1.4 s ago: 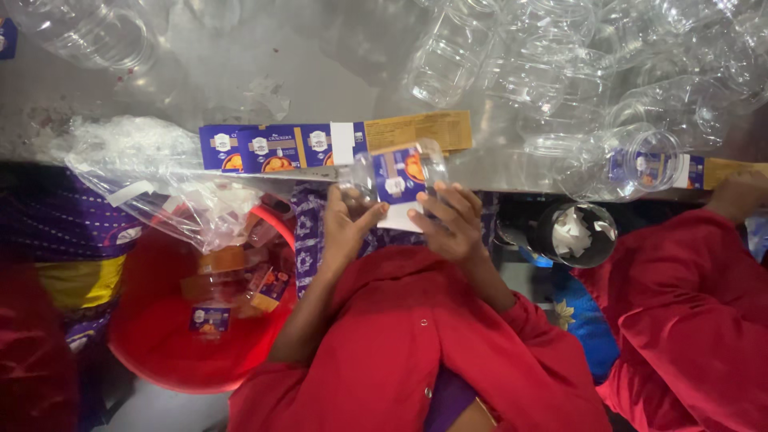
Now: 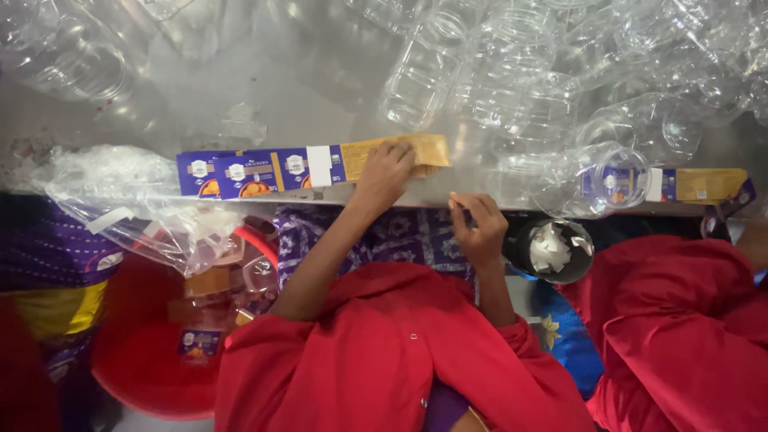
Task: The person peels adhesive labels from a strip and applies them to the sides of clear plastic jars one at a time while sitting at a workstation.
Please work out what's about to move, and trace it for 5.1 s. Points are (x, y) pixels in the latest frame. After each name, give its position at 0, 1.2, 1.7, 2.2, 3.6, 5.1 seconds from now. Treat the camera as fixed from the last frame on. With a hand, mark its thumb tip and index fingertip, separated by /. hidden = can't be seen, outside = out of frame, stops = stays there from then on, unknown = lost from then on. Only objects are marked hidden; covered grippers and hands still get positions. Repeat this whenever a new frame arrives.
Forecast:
clear plastic jar: (419, 79) (419, 79) (419, 79) (419, 79) (419, 79) (349, 166)
purple and gold adhesive label: (348, 161) (405, 255) (390, 266) (393, 248) (407, 261) (559, 179)
left hand: (406, 169)/(410, 156) (406, 239)/(407, 232) (393, 245)/(395, 236) (367, 226)/(368, 221) (411, 252)/(414, 225) (350, 188)/(319, 157)
right hand: (453, 201)/(455, 194) (448, 206)/(446, 194) (399, 238)/(400, 229) (420, 242)/(427, 211) (566, 238)/(566, 229) (567, 210)/(577, 218)

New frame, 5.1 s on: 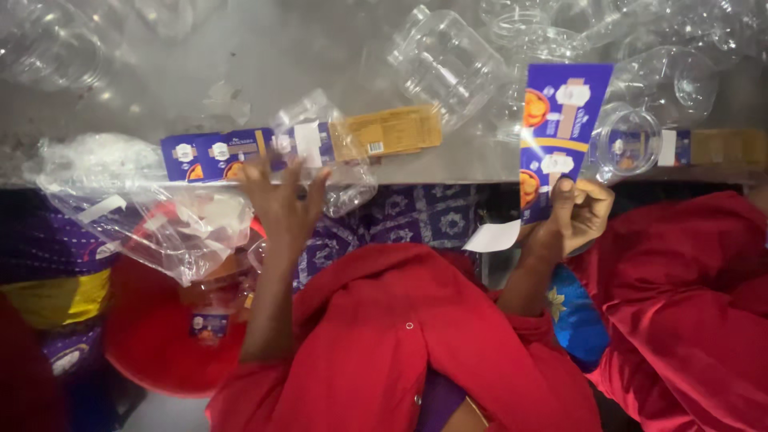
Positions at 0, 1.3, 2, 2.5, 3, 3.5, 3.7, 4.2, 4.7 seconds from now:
clear plastic jar: (326, 154) (379, 273) (388, 266) (361, 170) (386, 184) (372, 193) (349, 205) (228, 298) (228, 298)
purple and gold adhesive label: (554, 150) (401, 281) (393, 269) (374, 172) (393, 181) (379, 188) (364, 187) (225, 299) (225, 299)
purple and gold adhesive label: hidden hidden hidden hidden hidden hidden hidden (353, 216) (409, 213)
left hand: (334, 175)/(297, 146) (366, 295)/(353, 265) (347, 280)/(341, 248) (345, 213)/(332, 200) (369, 222)/(354, 209) (373, 240)/(357, 233) (365, 250)/(346, 248) (377, 261)/(365, 235) (374, 252)/(378, 238)
right hand: (565, 183)/(576, 191) (423, 244)/(423, 233) (394, 226)/(389, 217) (387, 225)/(381, 220) (390, 224)/(382, 208) (386, 219)/(382, 195) (384, 230)/(375, 214) (372, 238)/(377, 212) (366, 247)/(361, 225)

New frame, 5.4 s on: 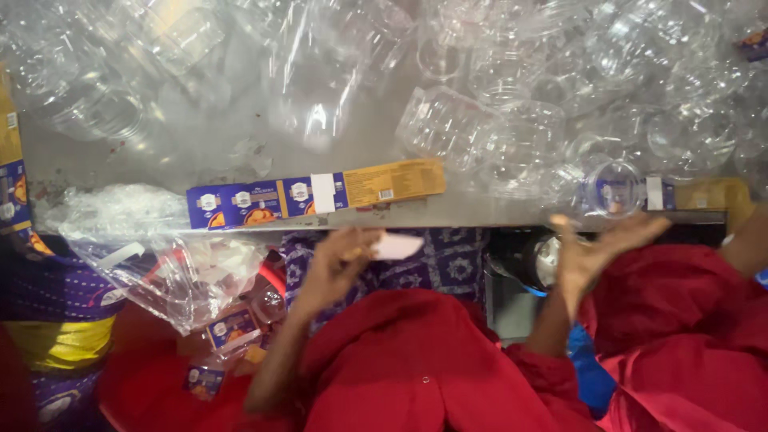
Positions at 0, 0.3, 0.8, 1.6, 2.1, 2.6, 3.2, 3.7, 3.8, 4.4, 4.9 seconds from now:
purple and gold adhesive label: (394, 246) (316, 213) (375, 232) (401, 267) (401, 262) (389, 271) (387, 275) (409, 257) (394, 248) (376, 313) (382, 315)
left hand: (371, 250)/(379, 233) (317, 170)/(325, 149) (363, 235)/(370, 218) (405, 270)/(413, 258) (399, 266)/(406, 256) (403, 266)/(409, 259) (403, 268)/(407, 262) (392, 268)/(396, 257) (383, 263)/(387, 256) (322, 278)/(328, 279) (390, 275)/(390, 266)
right hand: (549, 218)/(657, 229) (457, 145)/(532, 132) (558, 193)/(630, 202) (415, 264)/(414, 247) (422, 257)/(419, 245) (414, 259)/(411, 248) (410, 260)/(407, 248) (483, 224)/(470, 228) (487, 230)/(478, 221) (453, 270)/(453, 264) (397, 269)/(395, 249)

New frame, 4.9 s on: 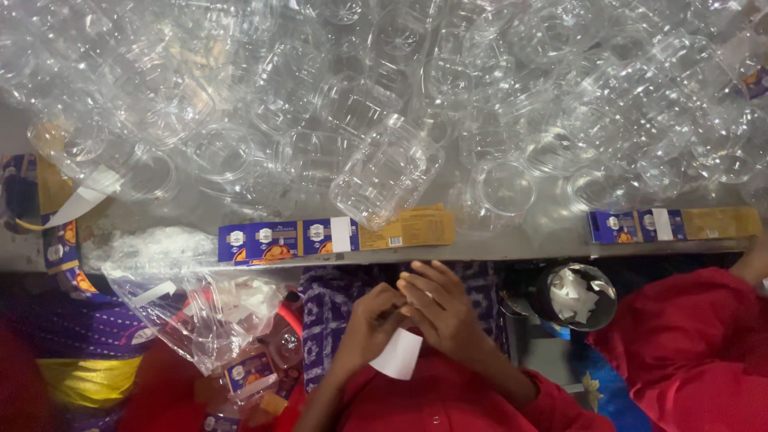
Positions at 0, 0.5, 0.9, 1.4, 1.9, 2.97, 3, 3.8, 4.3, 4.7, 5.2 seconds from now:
clear plastic jar: (386, 172) (386, 172) (386, 172) (386, 172) (386, 172) (386, 172) (386, 172) (335, 262) (398, 333) (411, 339) (417, 316)
purple and gold adhesive label: (397, 350) (429, 321) (425, 290) (422, 274) (421, 277) (562, 241) (587, 243) (501, 255) (407, 361) (422, 356) (386, 299)
left hand: (405, 311)/(404, 303) (419, 315)/(422, 292) (425, 296)/(426, 278) (424, 282)/(421, 257) (423, 282)/(419, 264) (398, 228)/(357, 190) (397, 222)/(359, 177) (328, 253)/(293, 240) (392, 342)/(381, 305) (400, 362)/(381, 330) (367, 329)/(369, 290)
right hand: (410, 304)/(408, 285) (542, 280)/(544, 270) (584, 275)/(588, 271) (579, 284)/(578, 274) (588, 278)/(593, 263) (584, 243)/(587, 222) (590, 247)/(592, 227) (534, 261)/(539, 256) (437, 327)/(435, 315) (446, 314)/(444, 303) (428, 286)/(439, 264)

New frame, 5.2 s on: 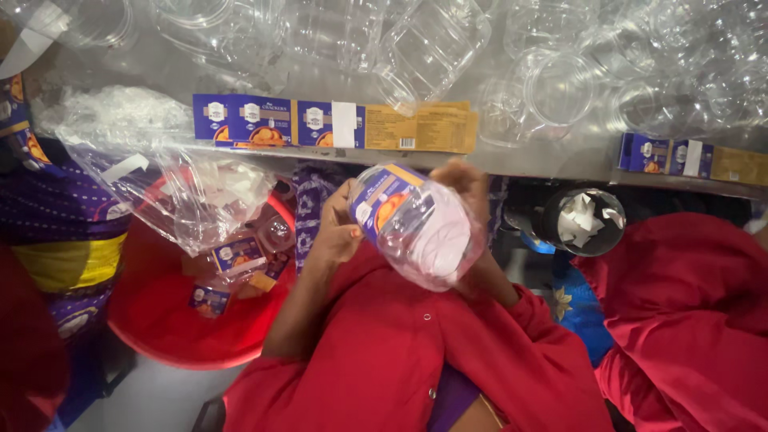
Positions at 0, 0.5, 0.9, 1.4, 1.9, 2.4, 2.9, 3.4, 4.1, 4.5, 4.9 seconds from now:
clear plastic jar: (418, 226) (416, 175) (411, 171) (201, 279) hidden hidden hidden hidden hidden hidden hidden
purple and gold adhesive label: (386, 204) (422, 178) (420, 171) (196, 282) hidden hidden hidden hidden hidden hidden hidden
purple and gold adhesive label: hidden hidden hidden (365, 124) (368, 122) (460, 173) (399, 224) (409, 194) (426, 198) (369, 162) (404, 217)
left hand: (364, 233)/(368, 191) (389, 208)/(370, 186) (393, 211)/(373, 193) (298, 198)/(280, 193) (416, 154)/(419, 140) (502, 228)/(494, 222) (407, 202)/(400, 198) (398, 200)/(401, 193) (410, 209)/(415, 189) (334, 171)/(336, 163) (380, 200)/(387, 184)
right hand: (435, 195)/(450, 171) (418, 211)/(414, 209) (422, 201)/(421, 194) (496, 143)/(501, 133) (480, 155)/(485, 146) (447, 155)/(454, 142) (439, 184)/(433, 178) (418, 190)/(416, 178) (489, 153)/(477, 153) (383, 219)/(388, 202) (442, 183)/(441, 177)

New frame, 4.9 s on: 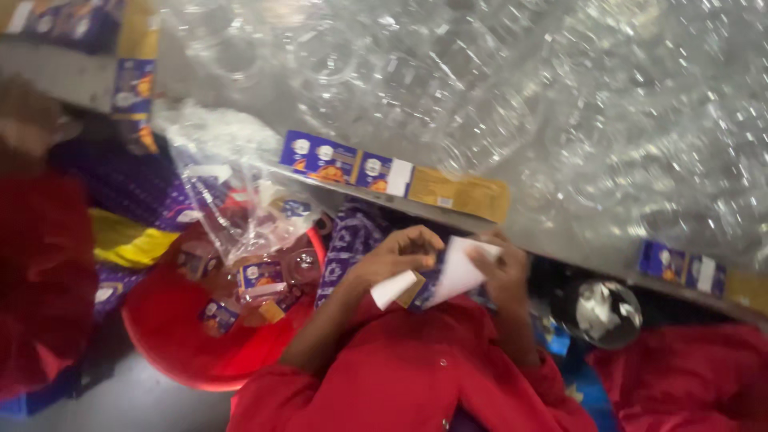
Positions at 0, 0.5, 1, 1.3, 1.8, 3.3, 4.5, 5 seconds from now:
clear plastic jar: (482, 132) (482, 132) (482, 132) (482, 132) (482, 132) (433, 296) (455, 229) (436, 231)
purple and gold adhesive label: (438, 276) (425, 284) (435, 292) (454, 275) (448, 240) (439, 318) (456, 234) (439, 236)
left hand: (421, 255)/(429, 243) (445, 263)/(442, 250) (452, 264)/(457, 256) (460, 263)/(462, 253) (453, 236)/(449, 222) (419, 313)/(405, 280) (422, 247)/(414, 234) (410, 251)/(395, 235)
right hand: (478, 252)/(478, 247) (466, 245)/(470, 239) (464, 256)/(461, 246) (609, 287)/(609, 275) (532, 288)/(552, 280) (481, 293)/(479, 283) (466, 256)/(459, 250) (456, 252)/(457, 247)

